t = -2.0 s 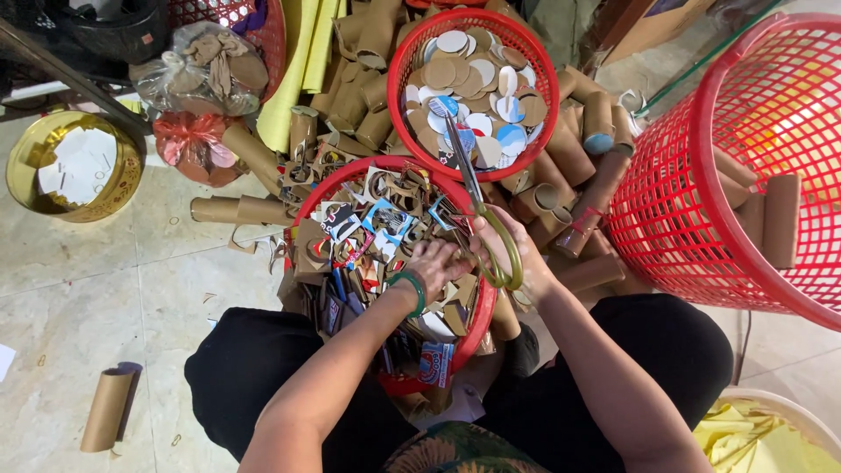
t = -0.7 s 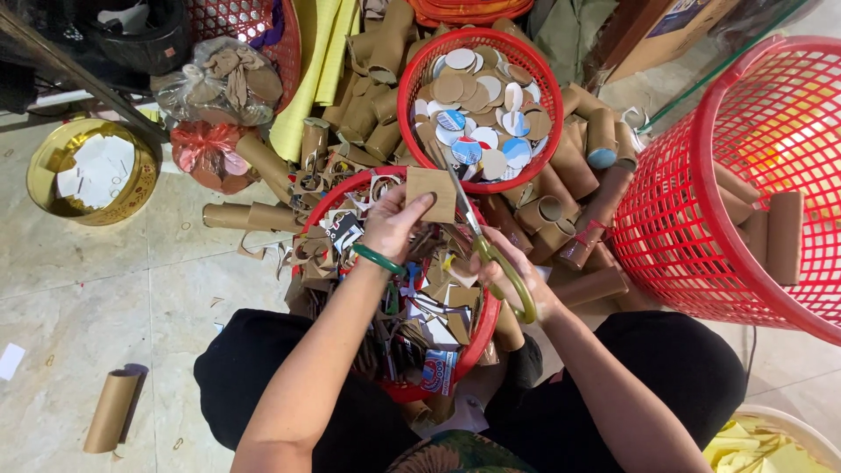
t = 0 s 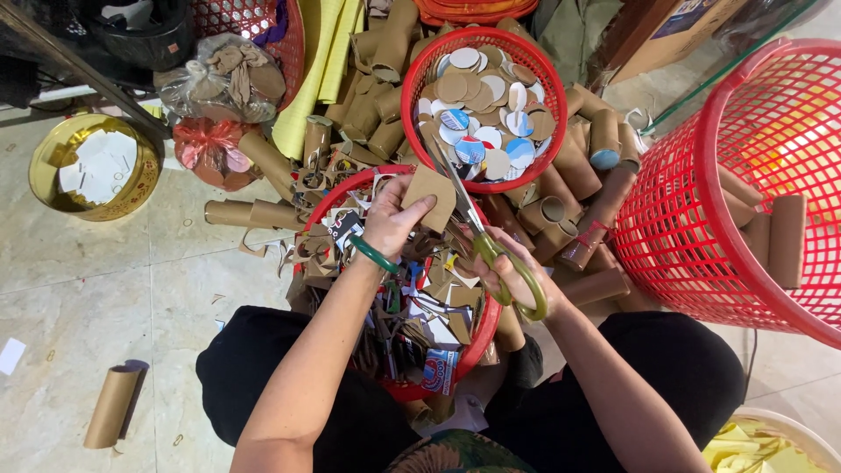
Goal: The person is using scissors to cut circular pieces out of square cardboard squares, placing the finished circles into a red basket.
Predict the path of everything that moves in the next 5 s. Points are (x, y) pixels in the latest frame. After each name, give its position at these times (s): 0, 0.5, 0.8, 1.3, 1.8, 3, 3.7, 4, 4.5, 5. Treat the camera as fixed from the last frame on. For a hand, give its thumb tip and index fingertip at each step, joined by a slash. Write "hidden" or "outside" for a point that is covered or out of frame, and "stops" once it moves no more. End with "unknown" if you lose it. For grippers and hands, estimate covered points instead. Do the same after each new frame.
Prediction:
large scissors with olive-green handles: (480, 234) (477, 236) (477, 237) (475, 236) (472, 238) stops
left hand: (430, 198)/(426, 181) (426, 197)/(423, 178) (414, 189)/(404, 172) (417, 190)/(400, 177) (416, 190)/(409, 173) (416, 194)/(407, 180) (418, 200)/(408, 188) (414, 196)/(405, 181) (419, 200)/(418, 187) (428, 206)/(427, 194)
right hand: (502, 259)/(468, 231) (501, 265)/(480, 228) (500, 260)/(463, 240) (499, 260)/(461, 241) (492, 262)/(461, 242) (491, 261)/(457, 237) (499, 265)/(463, 236) (505, 265)/(454, 243) (487, 267)/(455, 235) (484, 272)/(458, 230)

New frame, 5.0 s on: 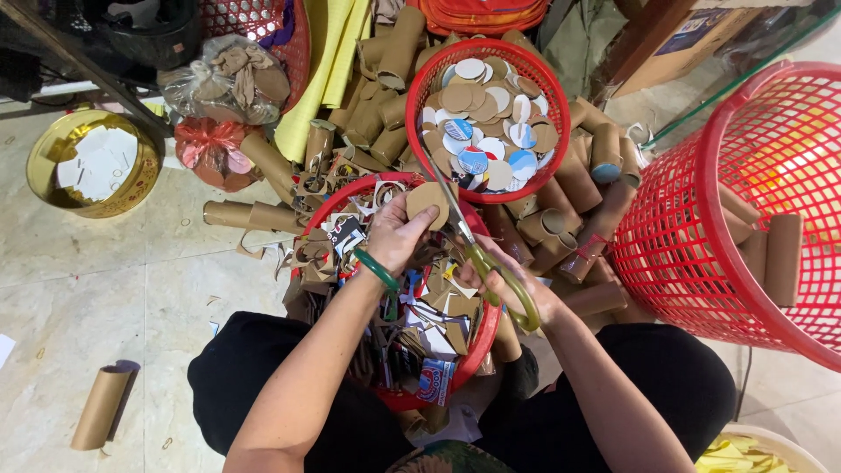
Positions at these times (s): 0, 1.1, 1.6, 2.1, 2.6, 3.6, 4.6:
brown cardboard piece: (427, 206) (424, 221) (427, 216) (427, 211) (426, 211) (435, 214) (409, 185)
left hand: (434, 210)/(433, 198) (429, 228)/(433, 214) (430, 221)/(436, 205) (428, 216)/(433, 201) (428, 215)/(432, 202) (434, 218)/(437, 203) (400, 190)/(400, 185)
right hand: (489, 278)/(463, 235) (506, 276)/(478, 240) (503, 281)/(470, 245) (515, 277)/(470, 250) (506, 276)/(464, 252) (518, 271)/(477, 238) (495, 283)/(479, 250)

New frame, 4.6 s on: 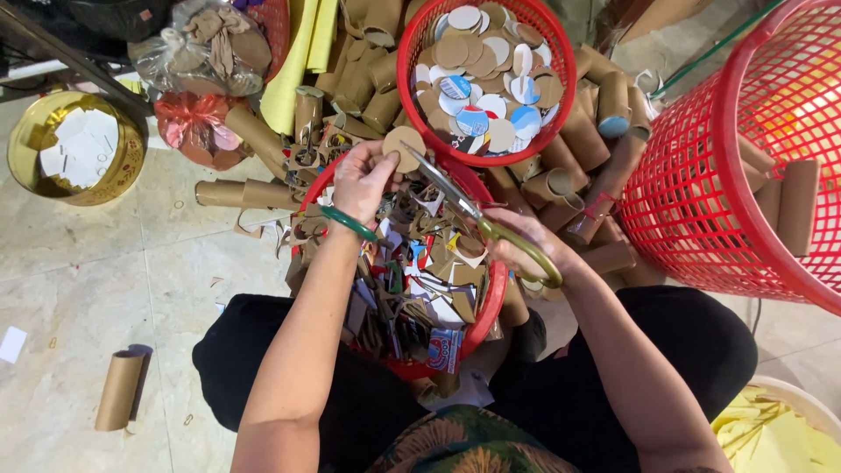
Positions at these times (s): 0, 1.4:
large scissors with olive-green handles: (477, 214) (501, 179)
left hand: (394, 155)/(393, 149) (442, 262)/(467, 218)
right hand: (496, 248)/(480, 215) (506, 199)/(504, 182)

